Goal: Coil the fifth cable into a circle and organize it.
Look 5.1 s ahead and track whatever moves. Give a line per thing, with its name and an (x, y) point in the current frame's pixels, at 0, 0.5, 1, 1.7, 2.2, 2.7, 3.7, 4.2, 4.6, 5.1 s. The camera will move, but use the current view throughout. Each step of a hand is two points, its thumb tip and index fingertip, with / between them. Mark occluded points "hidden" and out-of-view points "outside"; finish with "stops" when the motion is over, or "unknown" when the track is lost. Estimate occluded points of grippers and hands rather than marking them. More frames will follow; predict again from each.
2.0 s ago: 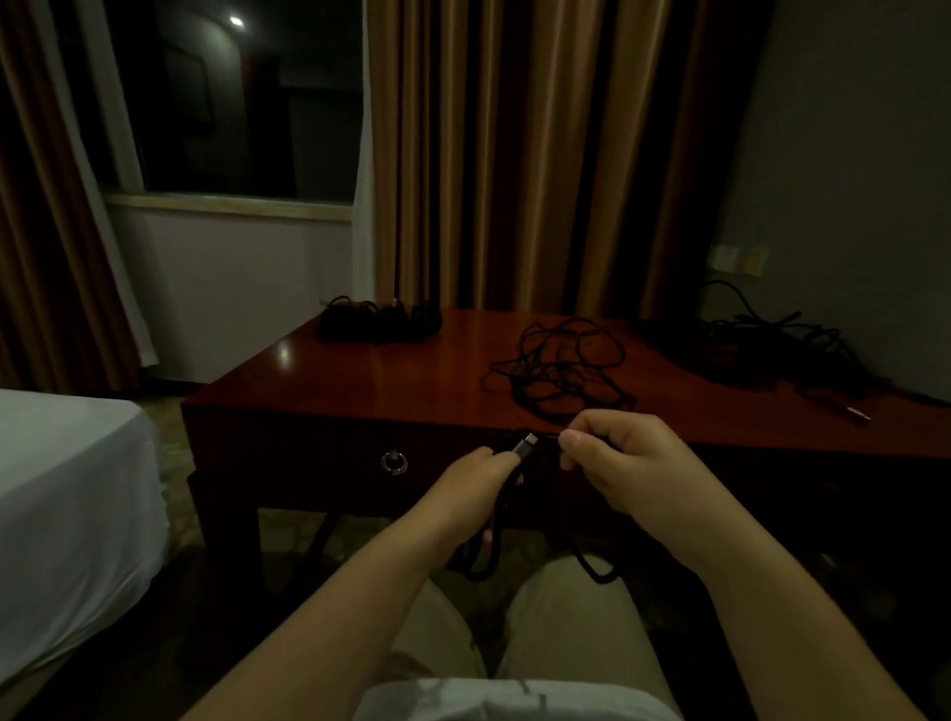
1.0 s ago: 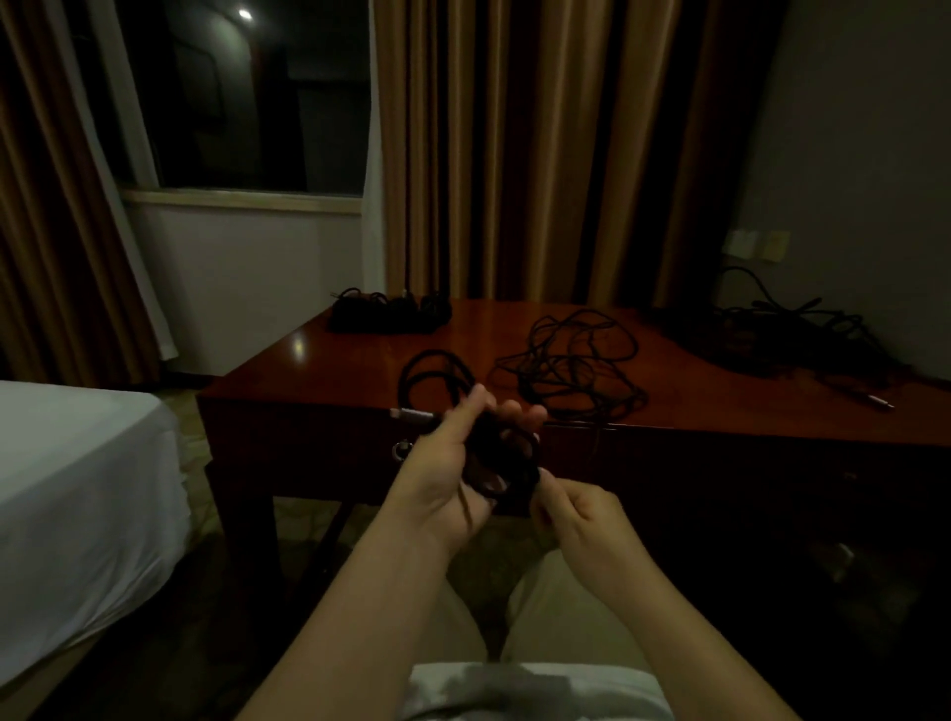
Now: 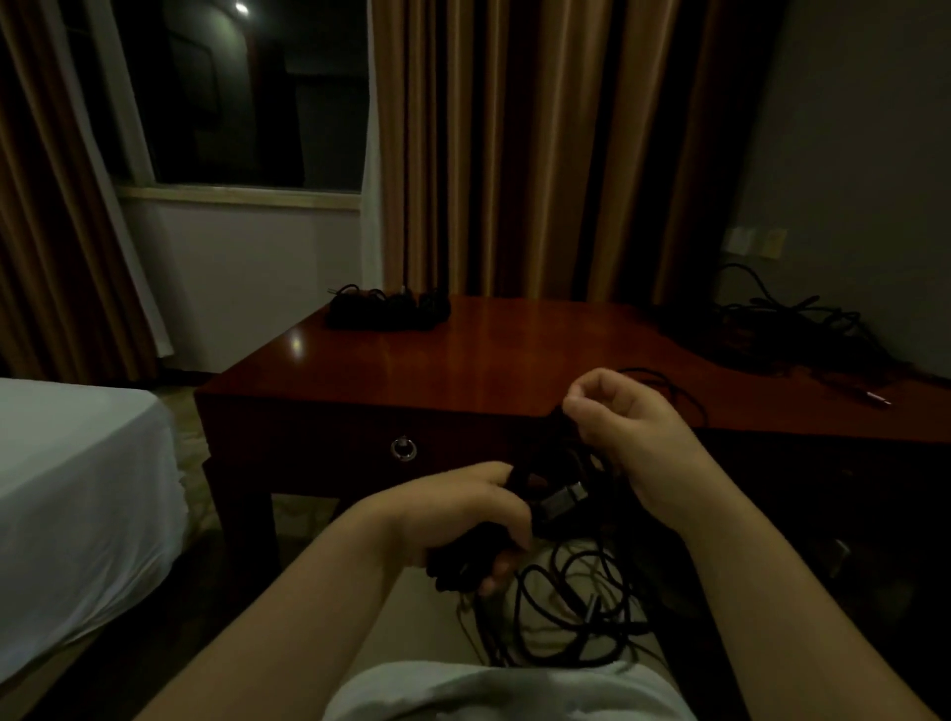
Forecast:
long black cable: (544, 513) (502, 494) (501, 429) (586, 525) (513, 411) (518, 446) (539, 489) (505, 459) (436, 375) (400, 283)
left hand: (532, 535)/(551, 520) (530, 449)/(530, 442) (520, 352)/(528, 375) (631, 455)/(614, 516) (527, 447)/(560, 438) (553, 390)/(552, 415) (532, 503)/(527, 501) (533, 443)/(553, 432) (463, 319)/(464, 340) (409, 290)/(421, 294)
right hand: (554, 396)/(557, 417) (565, 442)/(560, 486) (559, 487)/(558, 538) (623, 453)/(636, 495) (654, 432)/(641, 481) (544, 454)/(536, 512) (597, 410)/(603, 437) (528, 441)/(519, 496) (509, 539)/(536, 536) (487, 484)/(483, 519)

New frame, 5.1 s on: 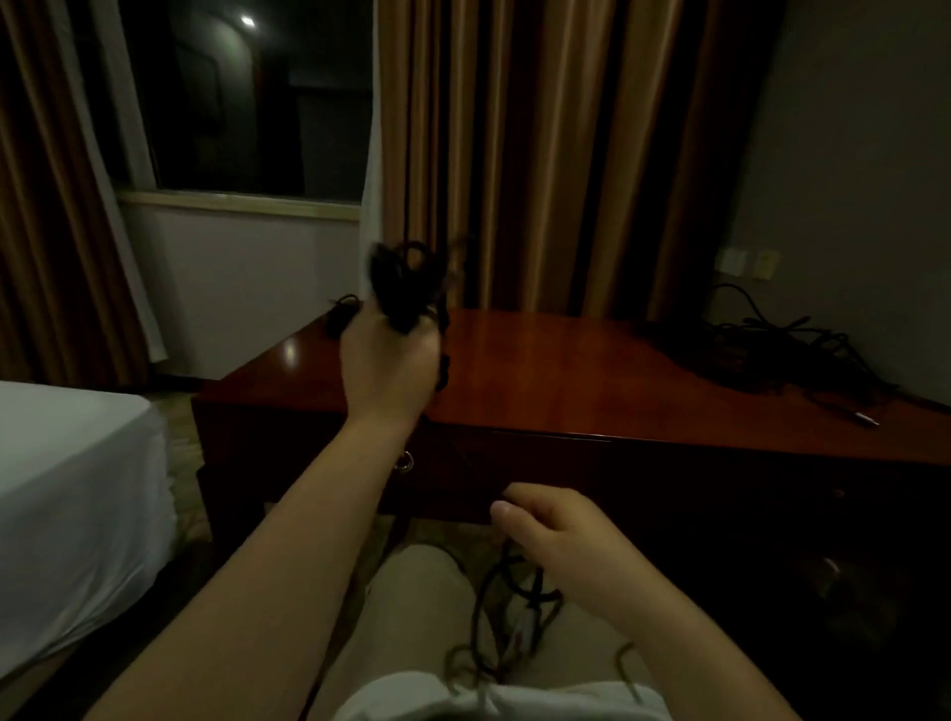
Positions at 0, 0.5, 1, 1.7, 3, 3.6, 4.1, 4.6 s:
long black cable: (409, 297) (538, 497) (486, 398) (420, 325) (419, 344) (527, 514) (489, 469) (479, 388)
left hand: (417, 304)/(428, 308) (566, 519)/(550, 517) (518, 424)/(539, 382) (441, 332)/(449, 338) (439, 345)/(443, 349) (556, 566)/(575, 537) (514, 466)/(532, 444) (473, 394)/(469, 380)
right hand: (490, 497)/(486, 532) (563, 430)/(587, 466) (566, 430)/(548, 475) (480, 508)/(488, 549) (501, 500)/(490, 559) (541, 430)/(573, 467) (534, 467)/(540, 525) (483, 529)/(491, 538)

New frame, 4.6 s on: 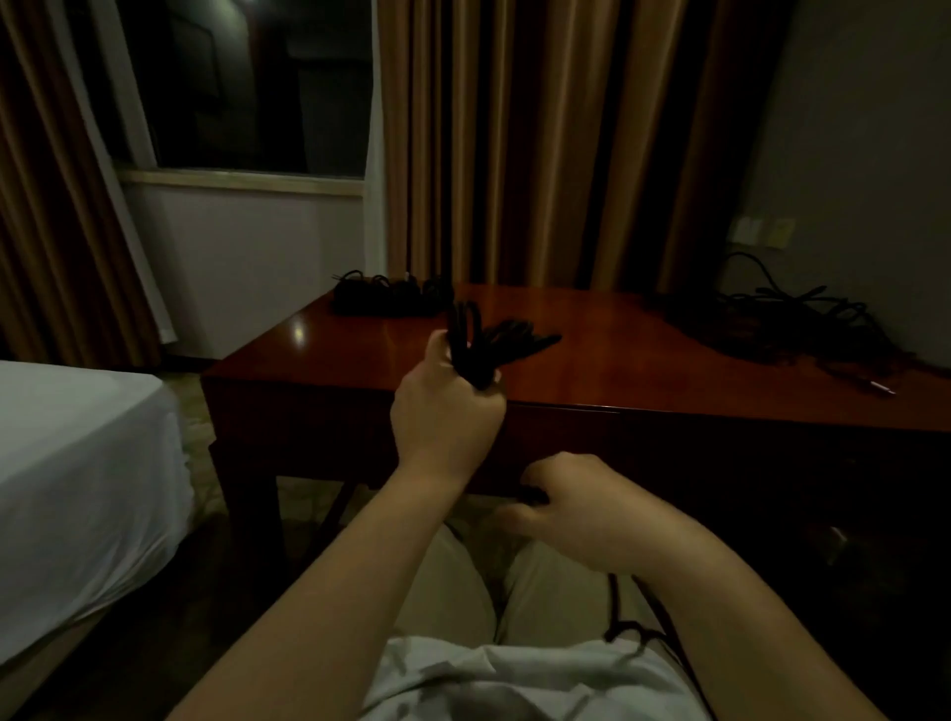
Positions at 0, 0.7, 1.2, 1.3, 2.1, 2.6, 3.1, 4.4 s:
long black cable: (483, 357) (487, 419) (497, 441) (494, 416) (487, 448) (503, 446) (445, 396) (475, 415)
left hand: (477, 363)/(473, 349) (521, 424)/(491, 404) (518, 445)/(537, 414) (527, 436)/(530, 413) (535, 442)/(488, 420) (527, 442)/(554, 393) (455, 371)/(464, 365) (489, 386)/(501, 364)
right hand: (488, 495)/(496, 505) (530, 447)/(548, 465) (573, 416)/(566, 462) (533, 450)/(521, 482) (541, 440)/(556, 479) (564, 392)/(548, 427) (487, 478)/(490, 535) (503, 429)/(495, 469)

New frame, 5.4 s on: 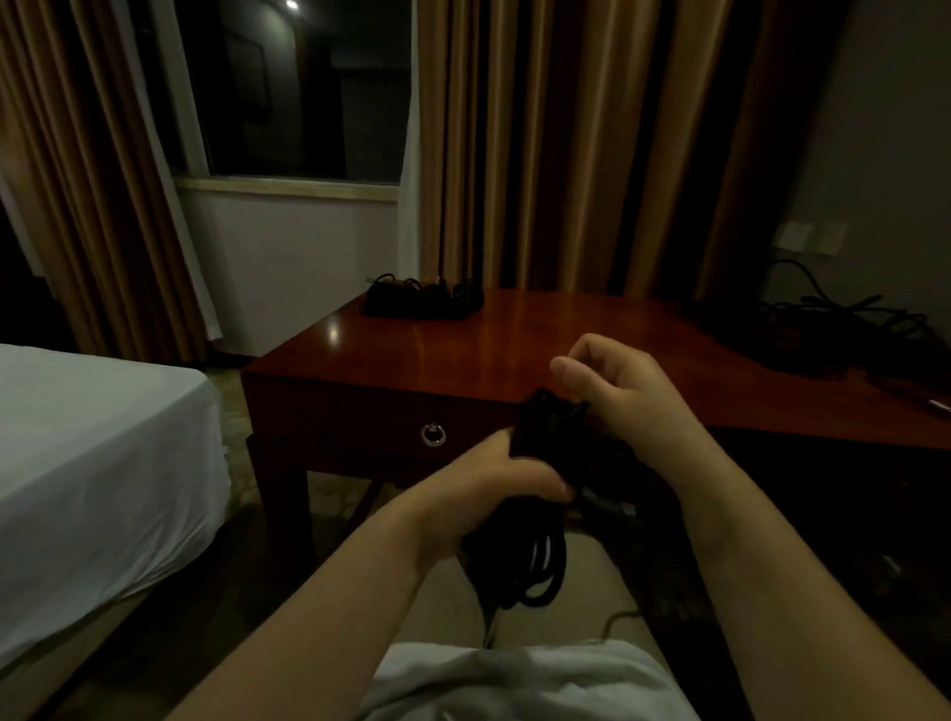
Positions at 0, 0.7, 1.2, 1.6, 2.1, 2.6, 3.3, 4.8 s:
long black cable: (535, 502) (453, 374) (545, 499) (577, 479) (599, 519) (647, 509) (640, 526) (589, 490)
left hand: (579, 502)/(594, 452) (462, 367)/(440, 347) (610, 460)/(610, 450) (601, 434)/(598, 423) (648, 494)/(671, 482) (638, 548)/(637, 529) (675, 573)/(694, 538) (616, 431)/(645, 453)
right hand: (546, 360)/(552, 381) (488, 525)/(495, 541) (567, 396)/(576, 412) (604, 393)/(651, 308) (604, 409)/(596, 405) (669, 408)/(652, 429) (665, 389)/(632, 430) (627, 390)/(639, 420)

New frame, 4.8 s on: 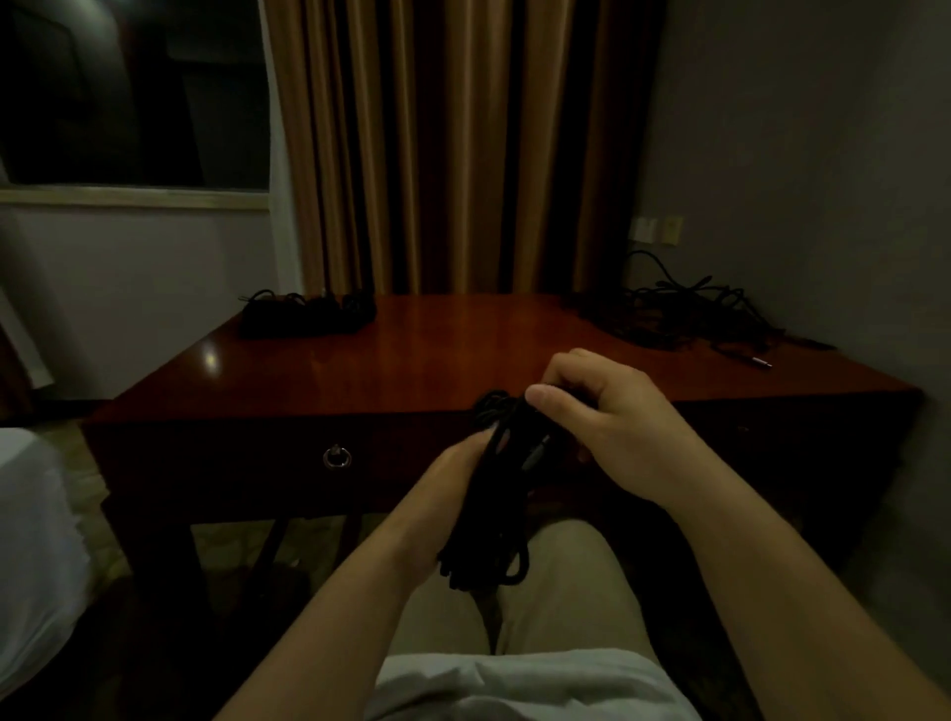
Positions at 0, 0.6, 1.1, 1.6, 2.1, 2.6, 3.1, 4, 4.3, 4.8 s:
long black cable: (496, 488) (452, 412) (446, 416) (511, 490) (518, 547) (549, 542) (545, 543) (507, 513) (548, 562) (501, 438)
left hand: (514, 426)/(543, 442) (471, 434)/(498, 387) (451, 399)/(458, 376) (525, 478)/(533, 471) (546, 544)/(573, 530) (567, 579)/(588, 565) (592, 612)/(579, 586) (512, 574)/(497, 558) (511, 581)/(523, 565) (492, 474)/(478, 429)
right hand: (519, 385)/(533, 412) (568, 422)/(568, 461) (474, 511)/(471, 546) (502, 416)/(531, 430) (501, 447)/(490, 446) (501, 433)/(531, 451) (498, 431)/(535, 448) (532, 453)/(532, 444) (527, 429)/(561, 453) (516, 496)/(509, 506)

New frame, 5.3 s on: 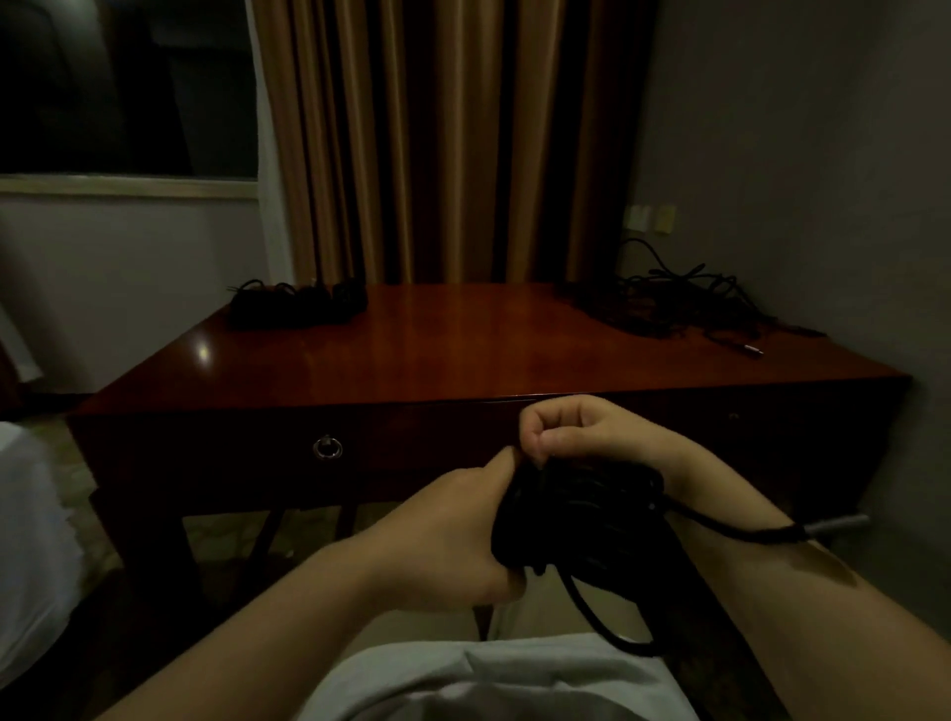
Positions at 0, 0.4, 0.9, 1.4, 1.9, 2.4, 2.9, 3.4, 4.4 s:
long black cable: (557, 520) (541, 466) (451, 443) (487, 511) (547, 515) (532, 485) (516, 466) (467, 492) (488, 523)
left hand: (530, 575)/(564, 471) (538, 516)/(527, 409) (453, 475)/(427, 435) (470, 532)/(469, 496) (548, 578)/(569, 484) (552, 510)/(525, 454) (547, 469)/(507, 441) (463, 449)/(466, 447) (491, 498)/(486, 485)
right hand: (512, 452)/(524, 459) (524, 469)/(511, 466) (484, 513)/(508, 532) (503, 554)/(509, 549) (550, 453)/(556, 476) (545, 459)/(523, 454) (537, 468)/(529, 443) (554, 482)/(528, 472) (498, 473)/(506, 506)

